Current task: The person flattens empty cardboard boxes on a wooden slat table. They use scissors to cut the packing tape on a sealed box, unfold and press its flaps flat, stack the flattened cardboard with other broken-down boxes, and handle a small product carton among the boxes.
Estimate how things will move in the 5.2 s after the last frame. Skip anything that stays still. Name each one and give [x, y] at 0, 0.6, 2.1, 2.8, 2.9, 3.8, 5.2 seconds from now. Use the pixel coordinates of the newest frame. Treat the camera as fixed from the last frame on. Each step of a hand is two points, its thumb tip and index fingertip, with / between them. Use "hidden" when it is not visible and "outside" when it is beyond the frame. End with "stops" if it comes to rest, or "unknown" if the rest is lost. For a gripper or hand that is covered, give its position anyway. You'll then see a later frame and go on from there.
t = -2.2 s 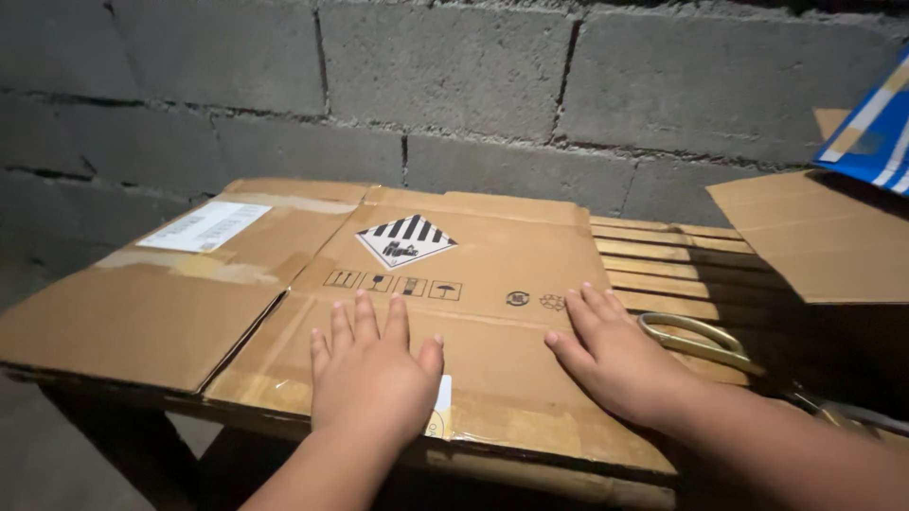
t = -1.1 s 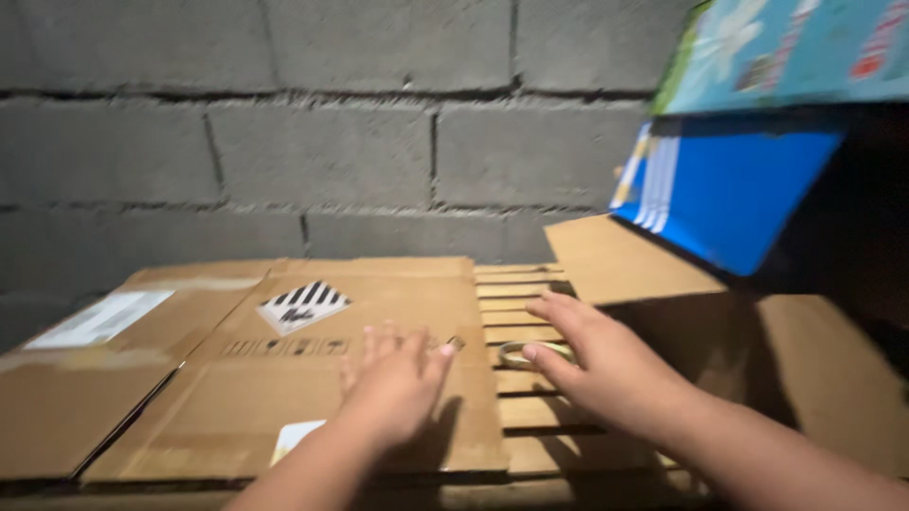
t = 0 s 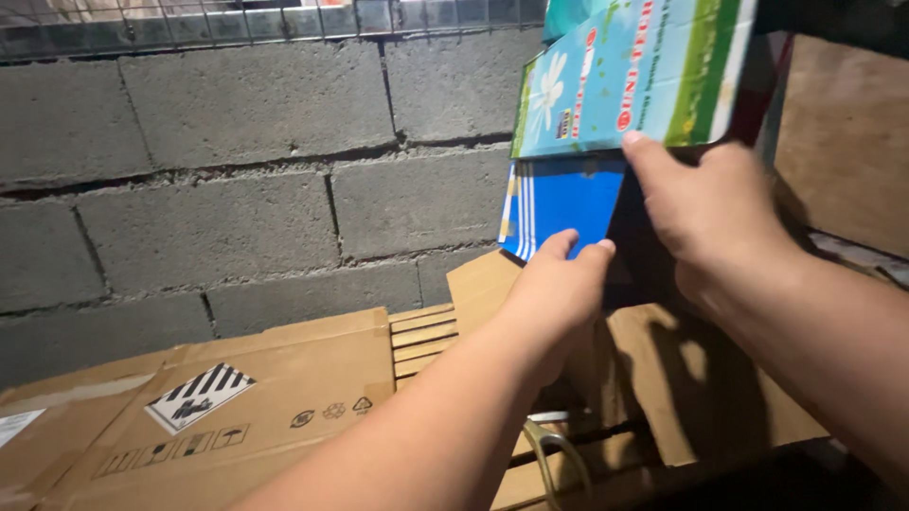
teal product carton with white ends: [568, 14] [568, 14] outside [84, 301] [108, 309] [184, 410] [182, 411]
tan tape strip: hidden hidden hidden outside outside [212, 373] [162, 396]
tan tape strip: hidden hidden hidden [22, 209] [89, 254] [248, 347] [234, 354]
left hand: [606, 242]/[574, 232] [558, 207]/[567, 195] outside [130, 328]/outside [158, 359]/outside [227, 432]/[151, 356] [239, 402]/[133, 367]
right hand: [632, 131]/[638, 129] [735, 70]/[733, 84] outside [347, 324]/[346, 327] [316, 316]/[313, 319] [280, 378]/[285, 383] [231, 403]/[256, 396]

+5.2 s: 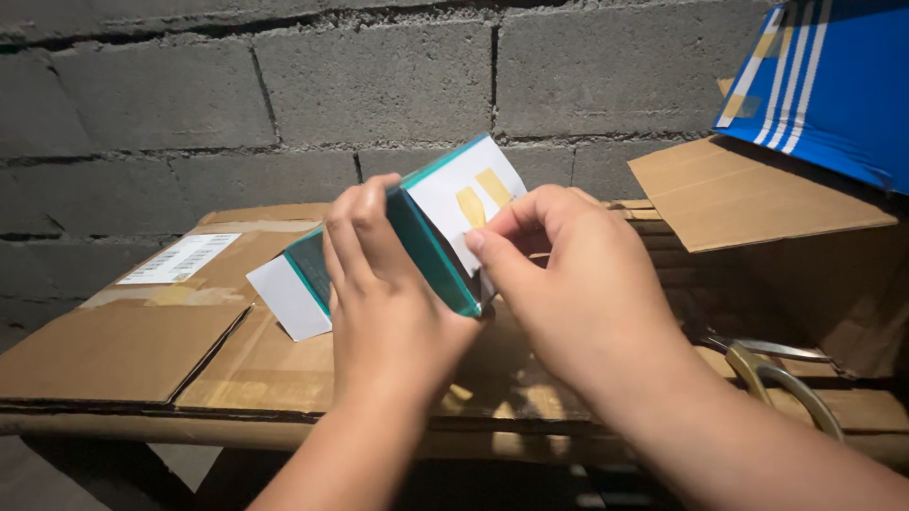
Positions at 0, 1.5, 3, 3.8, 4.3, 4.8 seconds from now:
teal product carton with white ends: [405, 248] [399, 273] [374, 230] [367, 222] [390, 241] [402, 252]
tan tape strip: [472, 209] [606, 414] [617, 445] stops
tan tape strip: [494, 187] [527, 290] [443, 186] [467, 156] [495, 189] [480, 231]
left hand: [481, 253]/[386, 175] [493, 344]/[454, 266] [453, 272]/[327, 158] [464, 246]/[335, 141] [481, 275]/[378, 168] [424, 340]/[332, 187]
right hand: [482, 251]/[505, 250] [616, 415]/[642, 455] [450, 228]/[486, 197] [470, 190]/[495, 177] [507, 220]/[519, 220] [487, 268]/[504, 266]

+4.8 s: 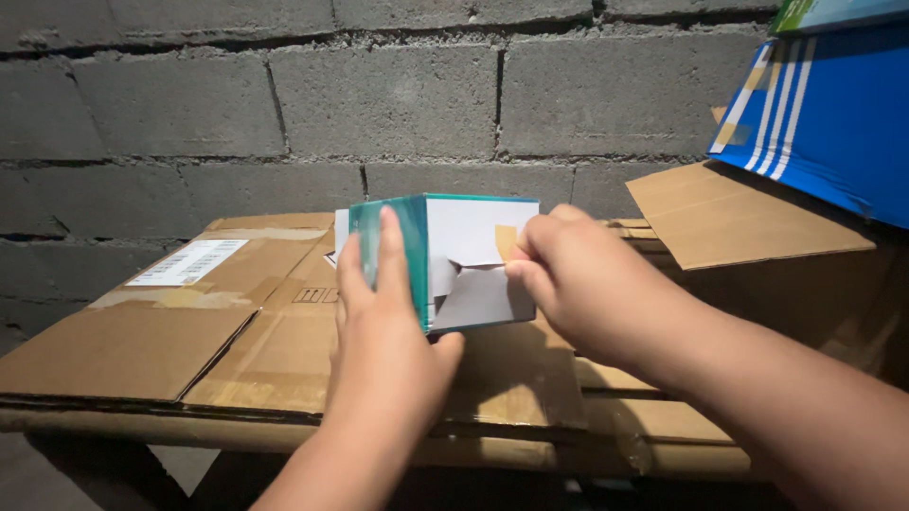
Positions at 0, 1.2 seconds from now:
tan tape strip: [507, 243] [495, 329]
left hand: [454, 340]/[380, 201] [474, 343]/[433, 269]
right hand: [513, 275]/[528, 275] [506, 340]/[513, 360]

